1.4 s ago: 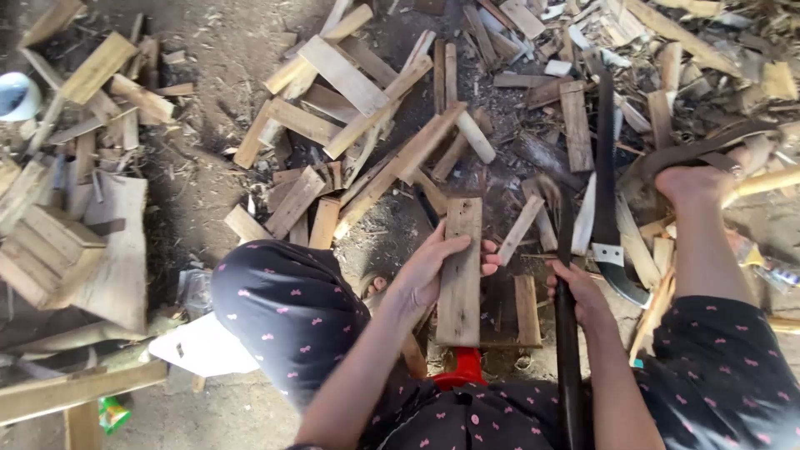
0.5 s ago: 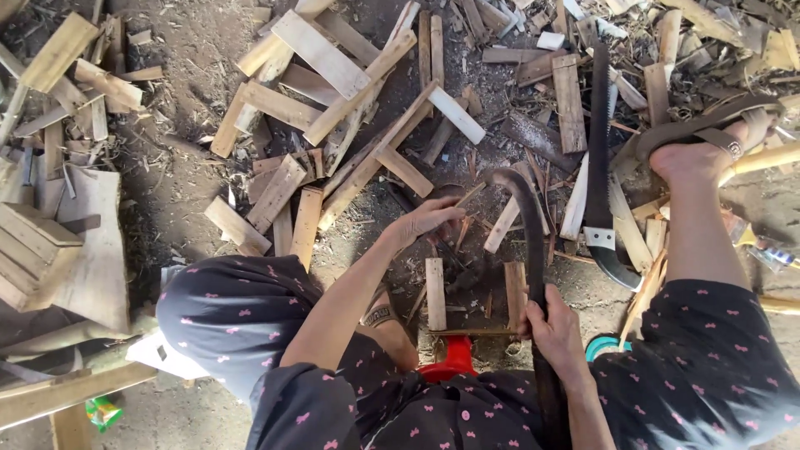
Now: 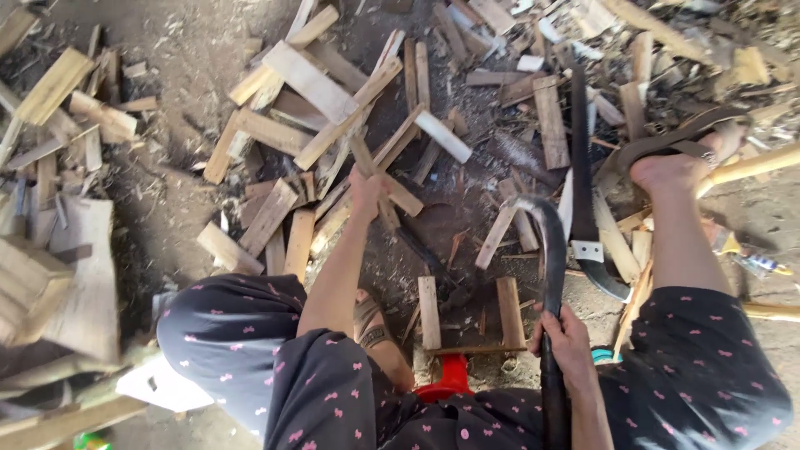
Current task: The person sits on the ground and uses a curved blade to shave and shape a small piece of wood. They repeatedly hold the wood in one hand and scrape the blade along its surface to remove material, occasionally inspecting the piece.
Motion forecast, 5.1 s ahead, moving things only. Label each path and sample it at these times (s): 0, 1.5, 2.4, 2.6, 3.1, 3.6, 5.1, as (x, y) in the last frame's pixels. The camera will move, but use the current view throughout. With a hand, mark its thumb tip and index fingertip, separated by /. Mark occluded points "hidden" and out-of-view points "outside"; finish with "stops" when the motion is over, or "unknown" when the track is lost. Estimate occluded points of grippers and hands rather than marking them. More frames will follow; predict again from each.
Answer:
curved billhook blade with long dark handle: (551, 304) (608, 319) (660, 350) (657, 347) (671, 353) (674, 349) (644, 342)
flat wooden slat with nail holes: (374, 183) (523, 258) (524, 297) (522, 297) (525, 294) (545, 297) (526, 283)
left hand: (381, 181)/(369, 163) (540, 263)/(550, 206) (532, 300)/(583, 246) (528, 302)/(578, 263) (539, 300)/(573, 272) (558, 313)/(589, 239) (534, 248)/(573, 221)
right hand: (543, 312)/(534, 310) (593, 358)/(579, 366) (632, 392)/(608, 384) (629, 392)/(607, 386) (638, 398)/(616, 389) (642, 394)/(619, 386) (620, 380)/(600, 377)

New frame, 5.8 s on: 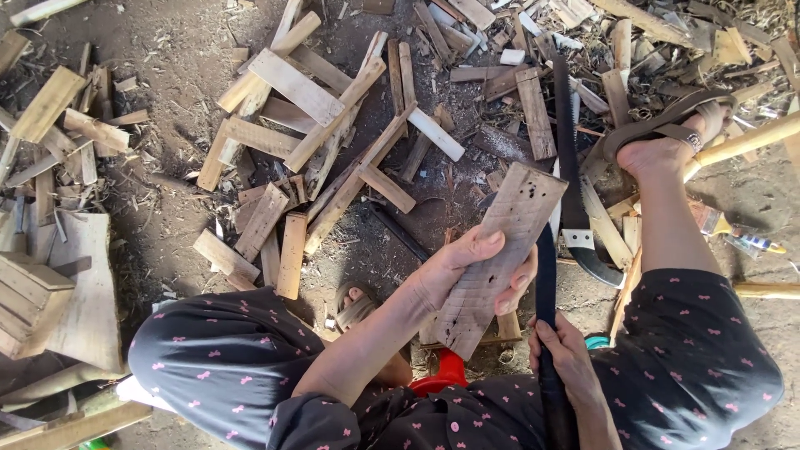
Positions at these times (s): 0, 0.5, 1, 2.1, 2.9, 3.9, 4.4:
curved billhook blade with long dark handle: (546, 306) (577, 303) (560, 283) (515, 280) (512, 287) (485, 236) (477, 235)
flat wooden slat with nail holes: (498, 260) (464, 243) (466, 267) (444, 261) (375, 170) (421, 214) (434, 207)
left hand: (504, 240)/(518, 277) (480, 198)/(503, 178) (470, 219)/(470, 202) (453, 217)/(450, 191) (381, 161)/(359, 149) (428, 201)/(419, 161) (438, 204)/(428, 164)
right hand: (535, 322)/(529, 328) (592, 299)/(556, 290) (562, 310)/(561, 316) (518, 291)/(518, 267) (509, 289)/(505, 279) (478, 229)/(482, 216) (467, 232)/(466, 216)

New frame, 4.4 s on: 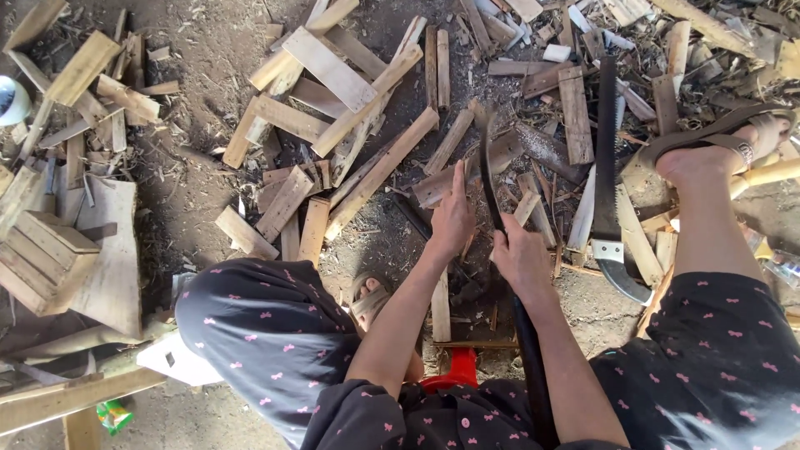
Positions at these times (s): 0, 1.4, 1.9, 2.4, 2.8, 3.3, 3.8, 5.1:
flat wooden slat with nail holes: (460, 206) (466, 213) (459, 217) (462, 216) (463, 218) (456, 225) (451, 225) (449, 199)
left hand: (464, 204)/(458, 162) (467, 213)/(459, 168) (464, 217)/(455, 175) (469, 218)/(457, 174) (464, 218)/(456, 176) (461, 211)/(453, 175) (462, 209)/(451, 174) (477, 194)/(467, 177)
right hand: (492, 236)/(493, 220) (488, 229)/(488, 217) (488, 230)/(489, 215) (491, 237)/(483, 224) (487, 236)/(485, 230) (496, 229)/(489, 238) (496, 234)/(487, 240) (494, 235)/(489, 246)

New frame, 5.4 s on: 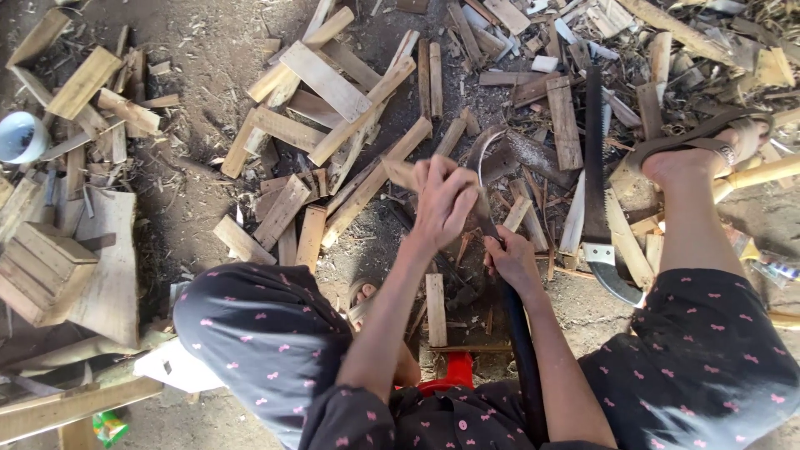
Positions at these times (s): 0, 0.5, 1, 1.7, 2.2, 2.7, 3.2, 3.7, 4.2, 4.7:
curved billhook blade with long dark handle: (499, 247) (500, 248) (499, 249) (498, 250) (499, 248) (496, 252) (494, 248) (486, 247) (486, 250) (477, 249)
flat wooden slat with nail holes: (425, 183) (422, 187) (435, 161) (452, 160) (417, 141) (416, 140) (422, 157) (424, 153) (417, 152) (427, 150)
left hand: (474, 189)/(478, 187) (440, 181)/(453, 164) (448, 183)/(401, 173) (453, 182)/(437, 164) (418, 144)/(439, 150) (415, 135)/(427, 140) (436, 145)/(436, 156) (430, 127)/(421, 146) (413, 132)/(411, 148) (436, 127)/(424, 143)
right hand: (488, 238)/(482, 248) (492, 243)/(486, 255) (492, 243)/(488, 259) (491, 242)/(488, 259) (491, 243)/(486, 257) (491, 249)/(494, 257) (489, 243)/(493, 251) (481, 247)/(478, 236) (482, 249)/(479, 234) (472, 258)/(472, 240)

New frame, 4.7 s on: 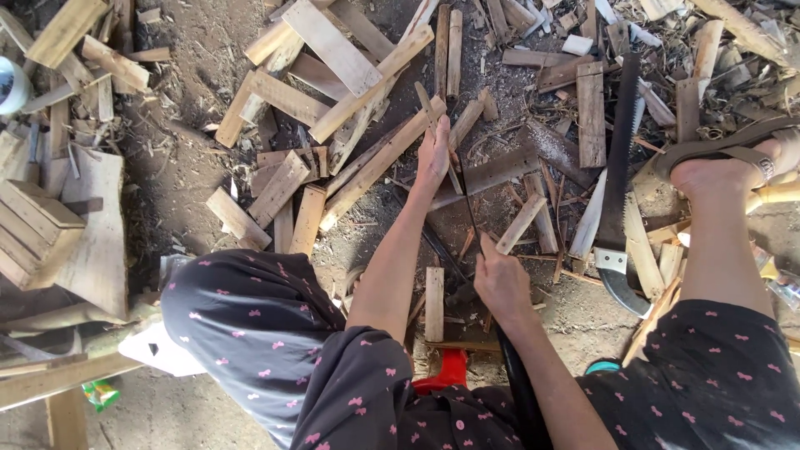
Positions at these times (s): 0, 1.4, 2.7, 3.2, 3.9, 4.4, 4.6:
curved billhook blade with long dark handle: (484, 252) (481, 258) (563, 262) (559, 308) (574, 316) (547, 320) (553, 323)
flat wooden slat with nail holes: (439, 138) (437, 140) (391, 212) (430, 244) (419, 245) (428, 229) (428, 224)
left hand: (451, 114)/(436, 127) (438, 118)/(433, 125) (399, 192)/(397, 174) (436, 223)/(429, 210) (433, 231)/(425, 216) (451, 215)/(447, 200) (451, 214)/(449, 202)
right hand: (478, 262)/(479, 241) (477, 269)/(479, 244) (512, 277)/(514, 237) (530, 331)/(517, 291) (564, 344)/(554, 262) (531, 345)/(536, 360) (540, 348)/(529, 337)

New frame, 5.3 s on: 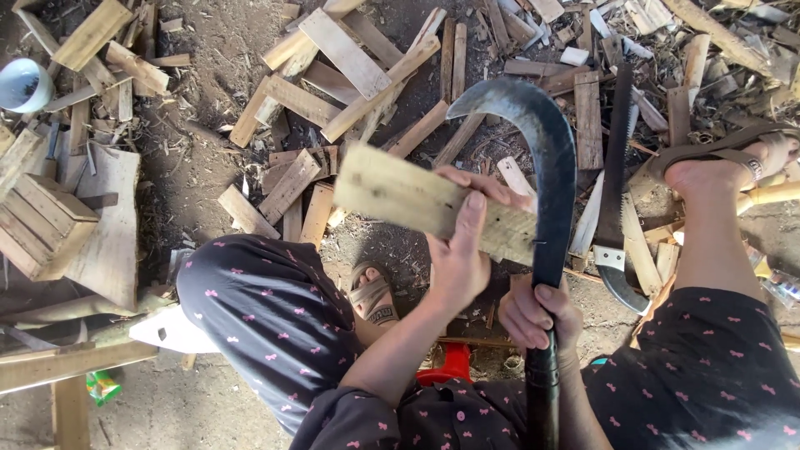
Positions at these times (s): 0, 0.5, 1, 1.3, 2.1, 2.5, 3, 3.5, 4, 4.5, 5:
curved billhook blade with long dark handle: (546, 275) (544, 272) (548, 286) (541, 287) (521, 287) (516, 290) (569, 296) (553, 334) stops
flat wooden slat with nail holes: (438, 205) (440, 223) (470, 191) (472, 194) (480, 174) (472, 187) (435, 196) (473, 213) (492, 220) (577, 249) (555, 254)
left hand: (476, 196)/(469, 183) (483, 215)/(499, 225) (427, 158)/(494, 172) (431, 161)/(495, 172) (450, 152)/(464, 147) (438, 162)/(479, 150) (401, 171)/(455, 173) (438, 186)/(479, 203) (552, 283)/(526, 198) (588, 295)/(591, 203) (554, 300)/(565, 208)
right hand: (542, 284)/(553, 325) (521, 279)/(520, 232) (535, 299)/(549, 336) (526, 310)/(515, 262) (501, 306)/(503, 294) (491, 297)/(495, 297) (555, 267)/(589, 235) (522, 264)/(560, 218) (580, 218)/(587, 212) (634, 237)/(647, 227) (589, 255)/(605, 248)

